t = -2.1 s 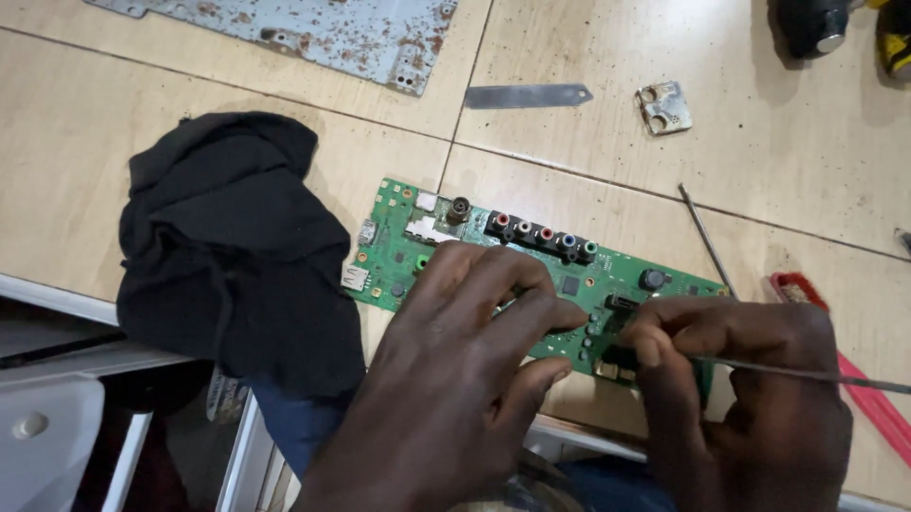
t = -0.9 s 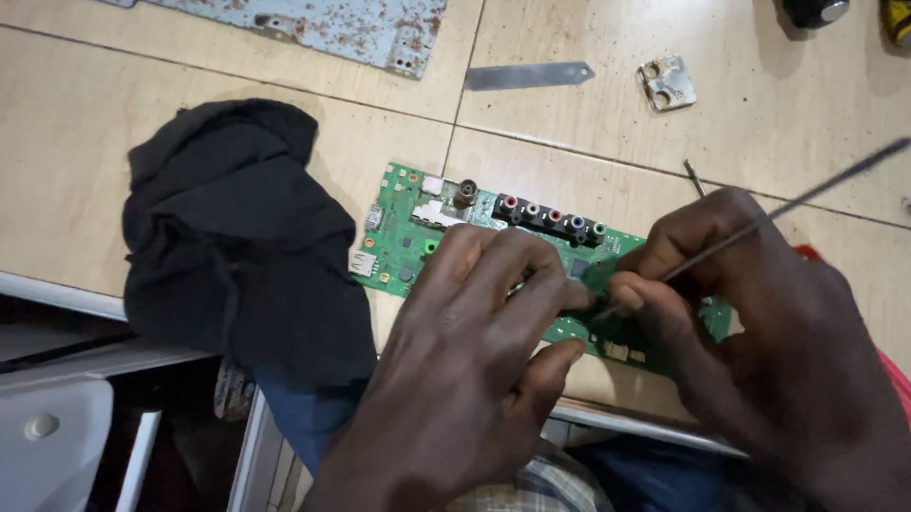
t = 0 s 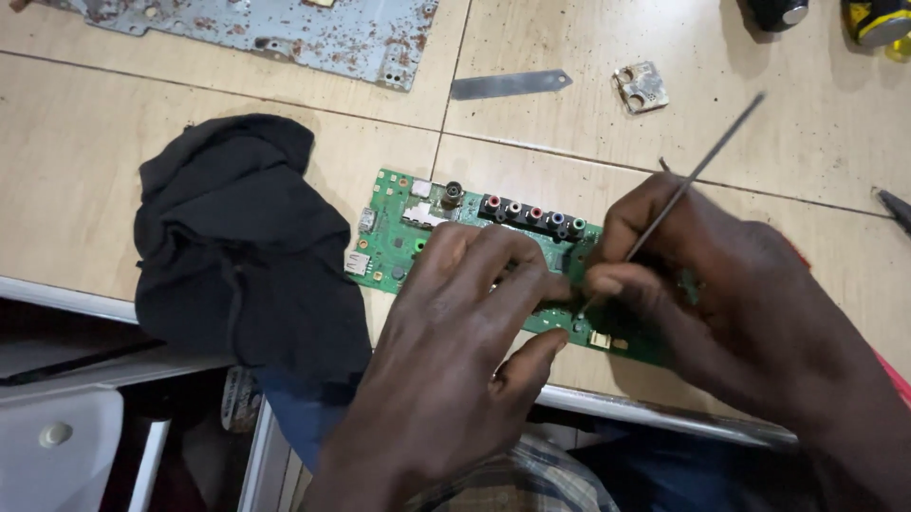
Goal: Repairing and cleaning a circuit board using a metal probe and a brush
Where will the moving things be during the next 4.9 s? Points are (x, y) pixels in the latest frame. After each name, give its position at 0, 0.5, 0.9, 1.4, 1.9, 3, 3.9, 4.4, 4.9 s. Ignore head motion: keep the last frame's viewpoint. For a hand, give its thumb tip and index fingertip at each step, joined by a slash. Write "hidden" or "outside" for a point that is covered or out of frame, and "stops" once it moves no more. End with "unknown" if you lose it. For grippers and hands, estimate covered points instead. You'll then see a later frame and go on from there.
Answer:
long metal needle probe: (670, 205) (683, 210) (710, 267) (712, 299) (741, 310) (774, 363) (748, 352) (749, 314) (757, 299)
green circuit board: (524, 267) (526, 265) (504, 275) (508, 280) (510, 273) (516, 273) (519, 260) stops
left hand: (565, 335)/(561, 294) (561, 334)/(564, 290) (544, 345)/(547, 298) (545, 347)/(545, 295) (548, 345)/(550, 300) (551, 340)/(560, 306) (544, 329)/(568, 296) (546, 323)/(560, 311) (540, 333)/(564, 302)
right hand: (598, 275)/(616, 265) (602, 280)/(620, 275) (617, 292)/(629, 299) (626, 297)/(638, 299) (626, 311)/(637, 311) (637, 319)/(676, 338) (638, 314)/(684, 336) (635, 291)/(645, 313) (641, 279)/(655, 290)

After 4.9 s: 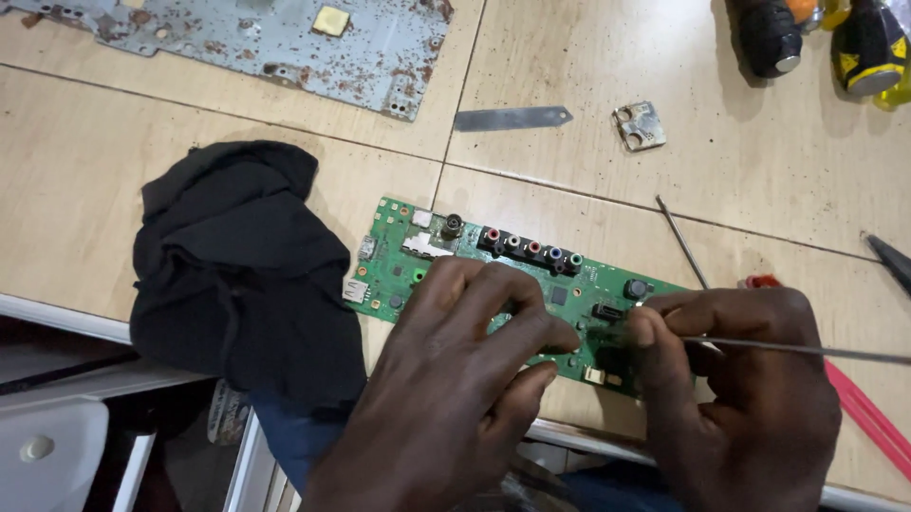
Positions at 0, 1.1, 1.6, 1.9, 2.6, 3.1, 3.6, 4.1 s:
long metal needle probe: (762, 346) (760, 352) (762, 359) (768, 362) (765, 385) (730, 306) (695, 270) (681, 241)
left hand: (546, 371)/(570, 340) (551, 368)/(578, 333) (549, 372)/(579, 345) (551, 369)/(581, 344) (532, 358)/(569, 340) (529, 368)/(570, 336) (542, 363)/(569, 328) (548, 364)/(572, 326)
right hand: (646, 318)/(659, 329) (635, 335)/(651, 353) (635, 340)/(654, 355) (628, 345)/(648, 361) (662, 354)/(705, 366) (622, 328)/(635, 320) (607, 322)/(621, 320) (607, 306)/(622, 305)

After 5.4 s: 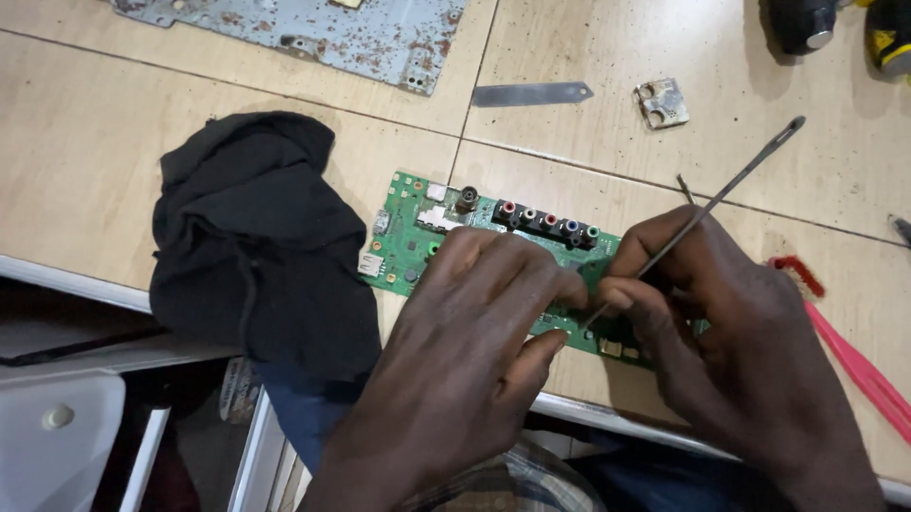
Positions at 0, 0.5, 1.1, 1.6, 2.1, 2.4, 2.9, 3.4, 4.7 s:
long metal needle probe: (695, 222) (695, 231) (705, 237) (703, 237) (706, 236) (705, 240) (702, 237) (701, 232) (820, 421)
green circuit board: (539, 272) (541, 272) (544, 272) (541, 272) (539, 273) (538, 274) (535, 273) (534, 273) (551, 293)
left hand: (562, 333)/(582, 301) (553, 340)/(579, 304) (551, 339)/(580, 299) (553, 339)/(582, 302) (537, 339)/(578, 303) (540, 336)/(575, 300) (546, 335)/(581, 298) (540, 337)/(574, 298) (538, 335)/(581, 313)
right hand: (617, 285)/(626, 289) (615, 286)/(628, 292) (614, 289)/(622, 292) (615, 285)/(623, 290) (611, 284)/(623, 292) (611, 288)/(622, 293) (606, 286)/(624, 287) (606, 286)/(626, 289) (865, 370)/(835, 351)

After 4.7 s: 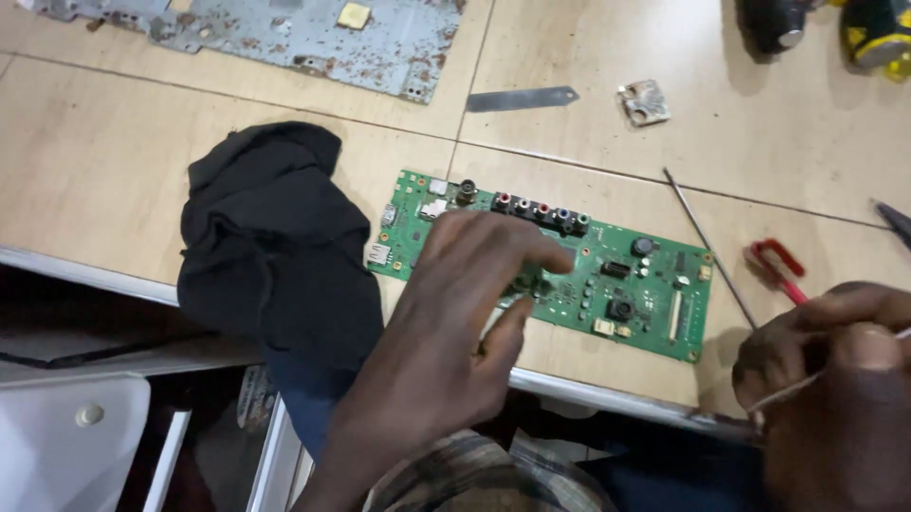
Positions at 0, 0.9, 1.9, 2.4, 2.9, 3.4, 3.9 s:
long metal needle probe: (804, 384) (741, 437) (684, 388) (692, 388) (669, 389) (671, 388) (689, 393)
green circuit board: (539, 265) (608, 274) (598, 259) (602, 263) (598, 255) (599, 261) (606, 263)
left hand: (529, 306)/(566, 280) (598, 329)/(596, 259) (598, 317)/(603, 252) (599, 317)/(604, 253) (598, 315)/(601, 245) stops
right hand: (842, 331)/(816, 317) (669, 341)/(682, 374) (662, 348)/(667, 348) (653, 351)/(666, 348) (651, 392)/(646, 388) (645, 376)/(657, 351) (649, 383)/(665, 348)

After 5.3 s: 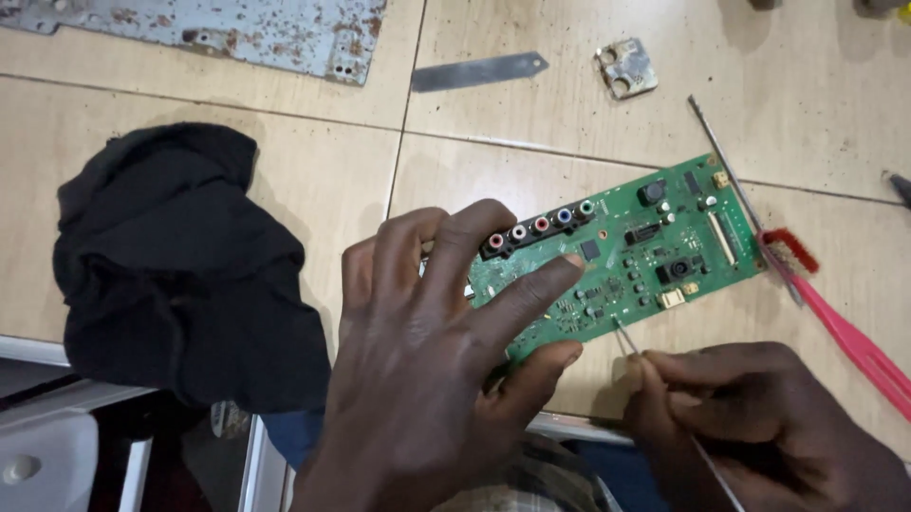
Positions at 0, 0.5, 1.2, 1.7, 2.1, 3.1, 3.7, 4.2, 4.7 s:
long metal needle probe: (680, 420) (680, 413) (690, 418) (671, 418) (678, 428) (673, 420) (684, 433) (640, 427) (636, 409)
green circuit board: (575, 280) (570, 280) (570, 283) (564, 280) (565, 285) (557, 284) (558, 286) (544, 288) (544, 284)
left hand: (578, 351)/(580, 258) (571, 351)/(576, 255) (567, 354)/(573, 262) (565, 356)/(573, 262) (563, 357)/(572, 261) (565, 358)/(570, 265) (561, 359)/(566, 265) (547, 363)/(545, 269) (543, 360)/(547, 261)
right hand: (651, 386)/(664, 379) (651, 367)/(665, 379) (633, 391)/(640, 401) (639, 378)/(658, 371) (630, 383)/(652, 407) (655, 363)/(662, 381) (641, 397)/(653, 409) (596, 378)/(612, 413) (588, 371)/(607, 381)

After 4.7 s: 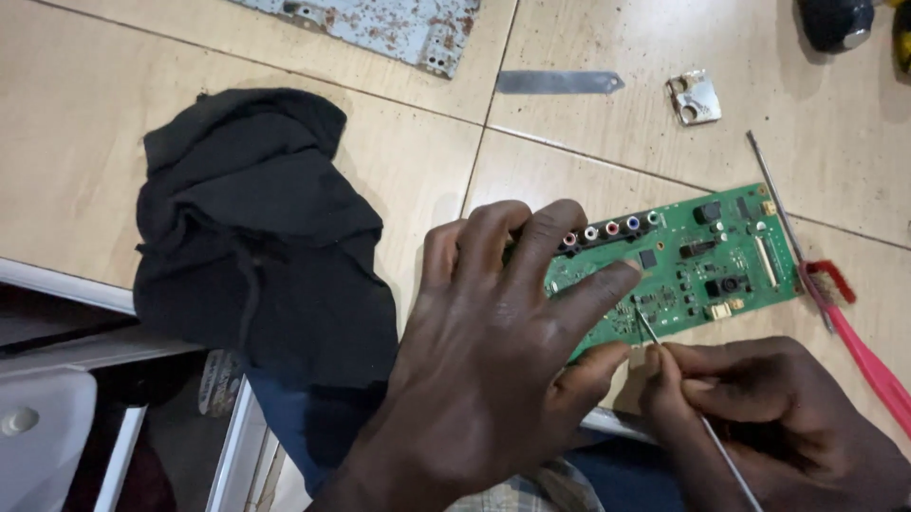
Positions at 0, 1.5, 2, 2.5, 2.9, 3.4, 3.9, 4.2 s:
long metal needle probe: (696, 407) (697, 415) (708, 414) (687, 410) (711, 428) (695, 420) (712, 427) (667, 437)
green circuit board: (629, 282) (634, 276) (641, 278) (639, 279) (638, 283) (639, 276) stops
left hand: (621, 353)/(636, 260) (629, 352)/(641, 258) (631, 349)/(644, 257) (634, 348)/(647, 261) (634, 350)/(644, 263) (621, 347)/(645, 256) (607, 322)/(616, 254) (600, 313)/(603, 262)
right hand: (650, 369)/(666, 380) (649, 345)/(659, 372) (653, 356)/(668, 371) (647, 361)/(662, 404) (651, 371)/(659, 397) (637, 363)/(655, 405) (642, 373)/(654, 431) (628, 367)/(629, 427)

